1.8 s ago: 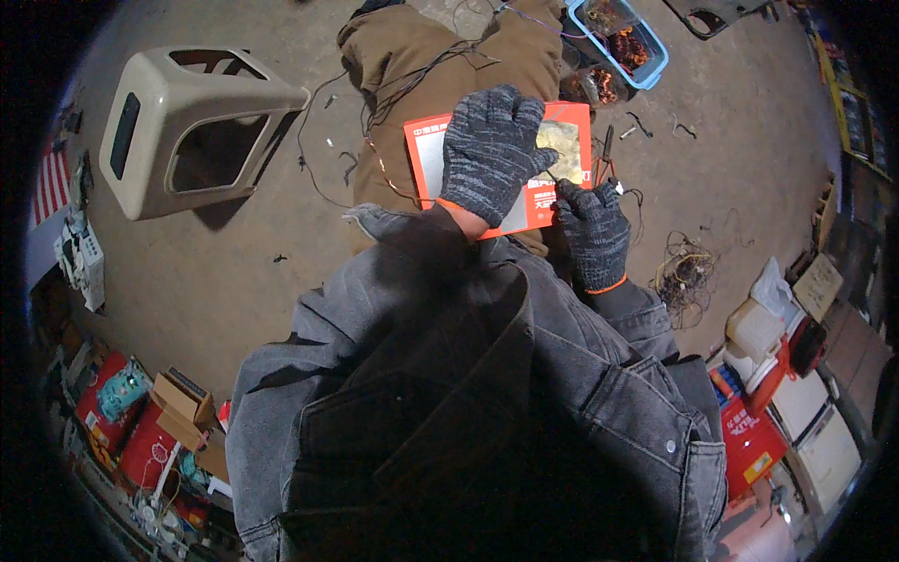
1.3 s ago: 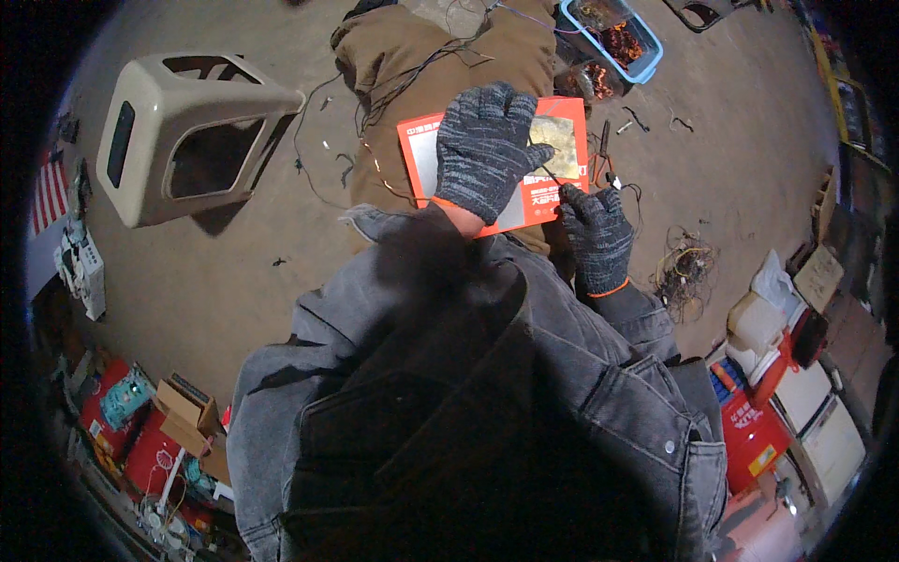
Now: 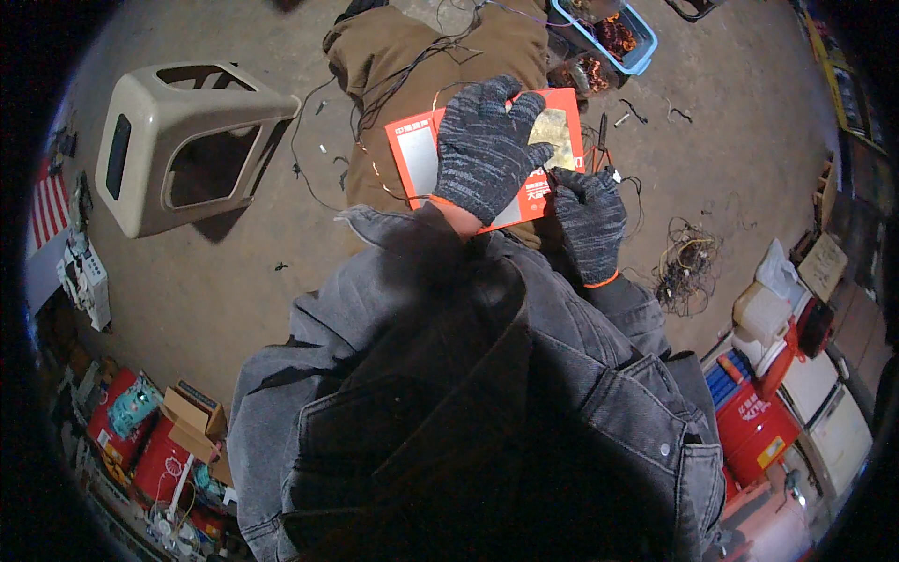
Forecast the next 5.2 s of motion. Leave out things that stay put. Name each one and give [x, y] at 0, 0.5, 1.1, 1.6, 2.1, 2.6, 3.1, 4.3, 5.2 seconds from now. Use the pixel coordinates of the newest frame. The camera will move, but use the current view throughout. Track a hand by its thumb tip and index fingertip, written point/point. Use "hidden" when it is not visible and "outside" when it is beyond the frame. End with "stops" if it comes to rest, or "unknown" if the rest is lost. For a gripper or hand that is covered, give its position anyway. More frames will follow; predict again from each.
thin black insulated copper wire: [545, 171] [542, 168] [541, 169] [545, 173] [546, 172] [544, 168] [545, 170] [554, 171] [498, 109]
left hand: [544, 148]/[536, 105] [544, 148]/[535, 102] [544, 147]/[535, 105] [543, 148]/[534, 102] [544, 150]/[534, 102] [545, 147]/[533, 103] [546, 148]/[537, 104] [534, 145]/[523, 112] [457, 124]/[449, 101]
right hand: [559, 192]/[559, 174] [552, 190]/[551, 169] [549, 197]/[552, 172] [556, 200]/[559, 185] [559, 196]/[561, 177] [554, 194]/[555, 173] [555, 193]/[557, 179] [579, 177]/[576, 156] [524, 165]/[520, 135]

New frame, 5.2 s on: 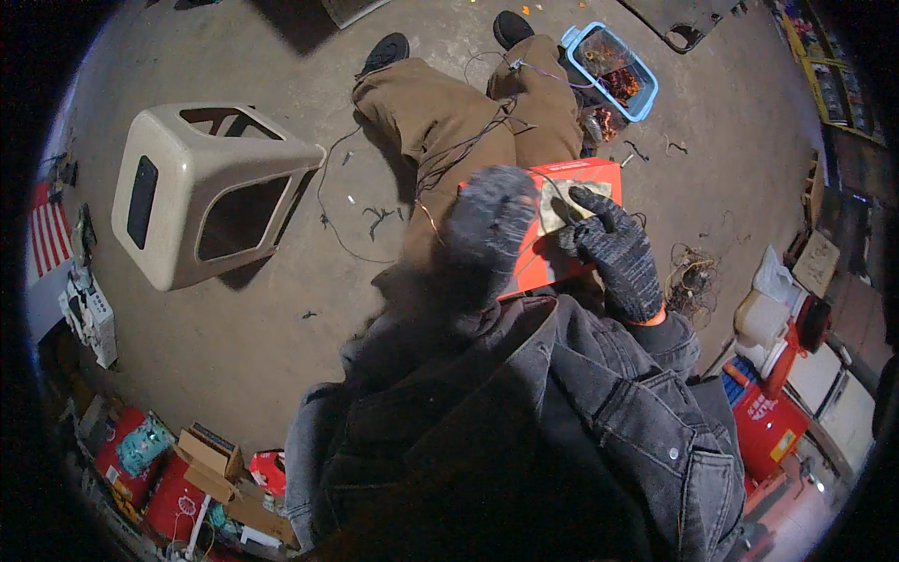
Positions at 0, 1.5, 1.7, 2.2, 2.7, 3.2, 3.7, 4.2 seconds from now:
thin black insulated copper wire: [553, 185] [583, 204] [587, 204] [597, 223] [603, 233] [603, 235] [604, 240] [539, 235]
left hand: [521, 201]/[514, 179] [563, 221]/[573, 208] [564, 224]/[576, 211] [571, 261]/[584, 231] [564, 260]/[567, 237] [572, 258]/[578, 232] [571, 260]/[583, 235] [511, 193]/[522, 174]
right hand: [575, 235]/[567, 204] [600, 228]/[585, 218] [600, 220]/[585, 220] [598, 234]/[597, 232] [609, 234]/[606, 222] [614, 242]/[606, 227] [615, 247]/[604, 238] [592, 286]/[596, 268]

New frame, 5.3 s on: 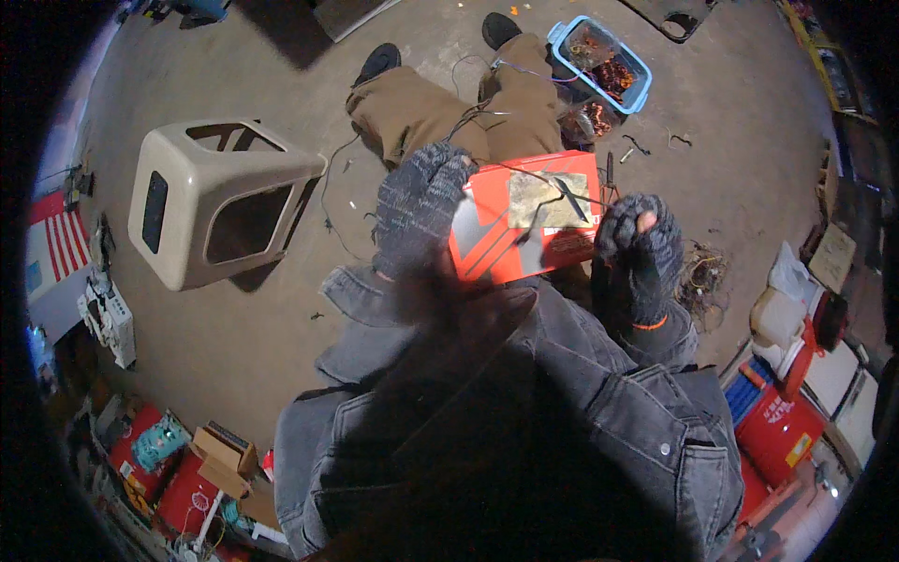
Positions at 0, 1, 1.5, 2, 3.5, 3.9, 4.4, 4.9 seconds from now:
thin black insulated copper wire: [541, 177] [584, 212] [576, 206] [571, 215] [627, 221] [619, 225] [612, 220] [602, 218]
left hand: [461, 182]/[467, 160] [549, 256]/[566, 199] [539, 243]/[547, 216] [541, 249]/[557, 210] [548, 278]/[569, 247] [576, 301]/[607, 272] [560, 292]/[584, 269] [557, 283]/[580, 265]
right hand: [643, 210]/[613, 225] [659, 180]/[651, 205] [631, 186]/[599, 169] [617, 188]/[588, 179] [731, 180]/[722, 179] [714, 188]/[693, 172] [642, 189]/[625, 144] [633, 211]/[600, 179]

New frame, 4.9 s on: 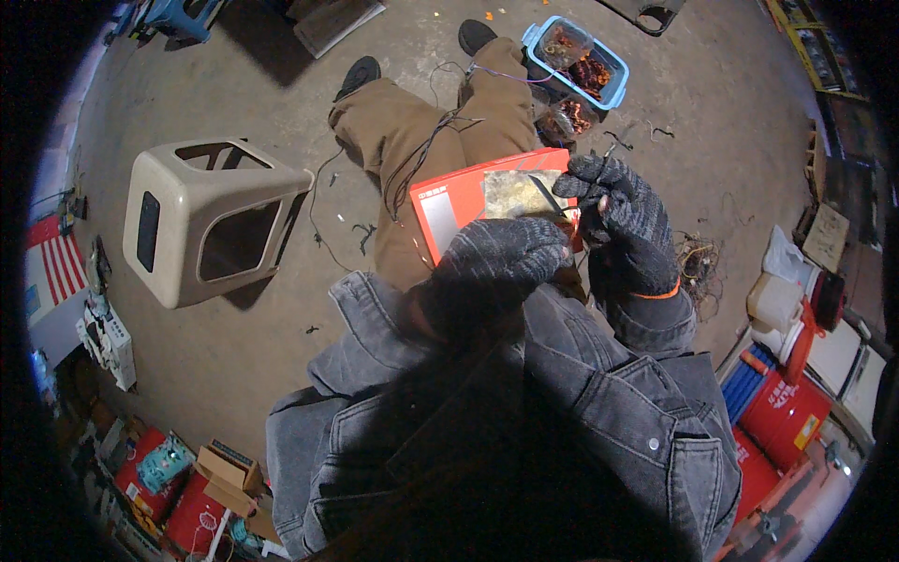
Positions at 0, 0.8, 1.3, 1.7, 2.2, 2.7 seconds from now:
thin black insulated copper wire: [576, 209] [582, 205] [584, 227] [584, 231] [585, 220] [708, 199]
left hand: [537, 278]/[558, 258] [569, 272]/[576, 237] [550, 254]/[563, 235] [562, 263]/[574, 239] [531, 239]/[527, 239] [483, 250]/[486, 246]
right hand: [604, 199]/[572, 172] [613, 174]/[588, 166] [596, 189]/[578, 184] [592, 180]/[574, 174] [628, 189]/[628, 166] [675, 214]/[681, 206]

